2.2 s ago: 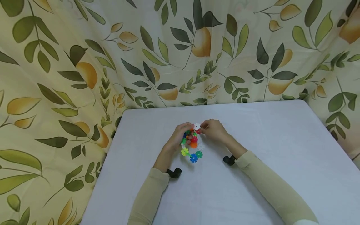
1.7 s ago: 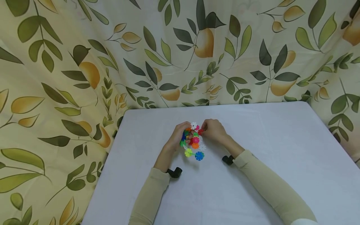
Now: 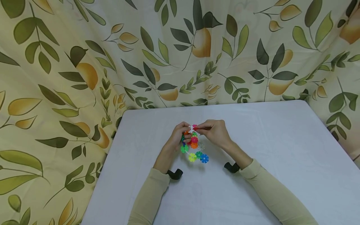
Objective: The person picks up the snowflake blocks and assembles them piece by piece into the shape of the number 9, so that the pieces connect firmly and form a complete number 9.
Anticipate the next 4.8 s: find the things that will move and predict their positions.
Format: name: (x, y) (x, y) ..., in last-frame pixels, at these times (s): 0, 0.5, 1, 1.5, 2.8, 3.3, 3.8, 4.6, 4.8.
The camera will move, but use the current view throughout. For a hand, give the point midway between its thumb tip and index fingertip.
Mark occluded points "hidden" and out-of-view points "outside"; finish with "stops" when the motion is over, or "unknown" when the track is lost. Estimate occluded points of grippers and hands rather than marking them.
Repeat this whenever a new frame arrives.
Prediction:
multicolored snowflake block chain: (184, 145) (185, 145) (182, 144) (182, 144) (182, 145) (181, 146) (181, 147) (177, 143) (177, 143)
pink snowflake block: (195, 140) (195, 140) (195, 141) (195, 141) (197, 126) (197, 128) (195, 129) (189, 124) (188, 124)
right hand: (203, 130) (203, 129) (200, 138) (202, 141) (207, 126) (206, 127) (204, 128) (200, 138) (202, 139)

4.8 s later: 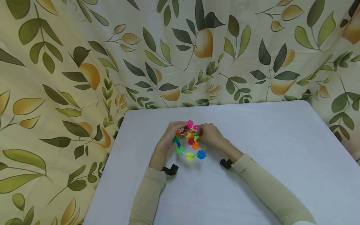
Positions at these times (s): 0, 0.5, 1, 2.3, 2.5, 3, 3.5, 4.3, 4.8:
yellow snowflake block: (196, 136) (195, 128) (195, 125) (195, 125) (195, 124) (193, 125) (193, 125) (194, 126) hidden
white snowflake block: (203, 147) (203, 147) (203, 147) (203, 147) (203, 147) (203, 147) (202, 147) (204, 138) (202, 128)
right hand: (204, 139) (204, 129) (204, 127) (208, 136) (208, 143) (209, 147) (208, 148) (210, 140) (211, 128)

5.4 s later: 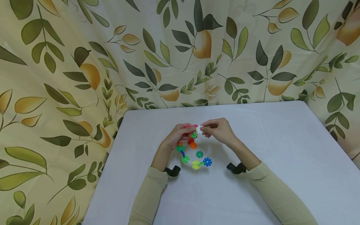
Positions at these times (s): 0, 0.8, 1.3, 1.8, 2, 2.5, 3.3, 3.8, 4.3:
multicolored snowflake block chain: (181, 149) (184, 151) (180, 149) (182, 150) (183, 150) (184, 151) (187, 153) (189, 154) (181, 153)
white snowflake block: (199, 129) (200, 129) (196, 126) (195, 125) (195, 125) (194, 124) (195, 124) (195, 126) (189, 124)
white snowflake block: (198, 141) (198, 140) (198, 139) (198, 140) (198, 137) (201, 126) (200, 125) (200, 126) (193, 123)
left hand: (200, 130) (200, 130) (198, 129) (197, 127) (198, 127) (198, 126) (198, 125) (199, 126) (194, 125)
right hand: (207, 128) (209, 126) (205, 140) (205, 141) (205, 138) (209, 127) stops

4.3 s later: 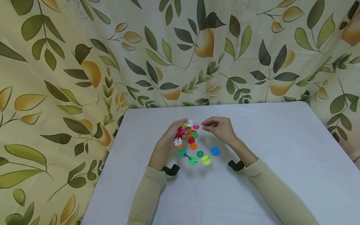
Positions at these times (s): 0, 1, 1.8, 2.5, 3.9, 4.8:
pink snowflake block: (181, 131) hidden hidden hidden (176, 138) hidden
green snowflake block: (195, 134) (197, 135) (201, 125) (200, 125) (193, 125) (191, 124)
right hand: (209, 127) (203, 136) (209, 124) (209, 125) (205, 124) (201, 133)

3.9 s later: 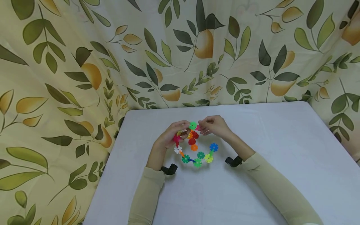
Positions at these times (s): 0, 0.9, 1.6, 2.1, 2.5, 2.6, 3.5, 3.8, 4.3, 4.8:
green snowflake block: (193, 126) (191, 125) (189, 124) (190, 125) (192, 125) (193, 126) (187, 123) stops
red snowflake block: hidden (196, 133) (196, 126) (196, 126) (197, 127) (197, 127) (191, 125) (189, 123) (188, 122) (191, 123)
right hand: (205, 125) (201, 134) (203, 129) (204, 129) (204, 129) (204, 129) (210, 124) (209, 131) (202, 138) (198, 141)

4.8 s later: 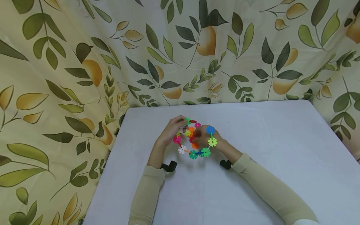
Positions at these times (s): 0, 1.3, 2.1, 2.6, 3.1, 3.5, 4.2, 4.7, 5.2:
multicolored snowflake block chain: (188, 153) (190, 154) (191, 156) (194, 159) (192, 157) (190, 157) (192, 153) (192, 154) (195, 153)
pink snowflake block: (177, 140) (178, 143) (180, 143) (182, 147) (180, 147) (178, 146) (179, 145) (180, 145) (184, 146)
green snowflake block: (188, 121) (185, 120) (187, 122) (187, 124) (185, 124) (182, 127) (181, 125) (182, 126) (184, 128)
red snowflake block: (193, 139) (197, 124) (199, 123) (197, 125) (196, 125) (191, 121) (190, 119) (191, 119) (193, 119)
orange snowflake block: (195, 146) (195, 146) (195, 146) (195, 146) (195, 146) (195, 146) (196, 147) (198, 130) (200, 120)
left hand: (194, 122) (198, 123) (199, 124) (199, 127) (200, 126) (192, 124) (193, 120) (195, 121) (198, 121)
right hand: (200, 139) (206, 122) (208, 120) (206, 123) (204, 122) (210, 121) (202, 147) (205, 130) (210, 121)

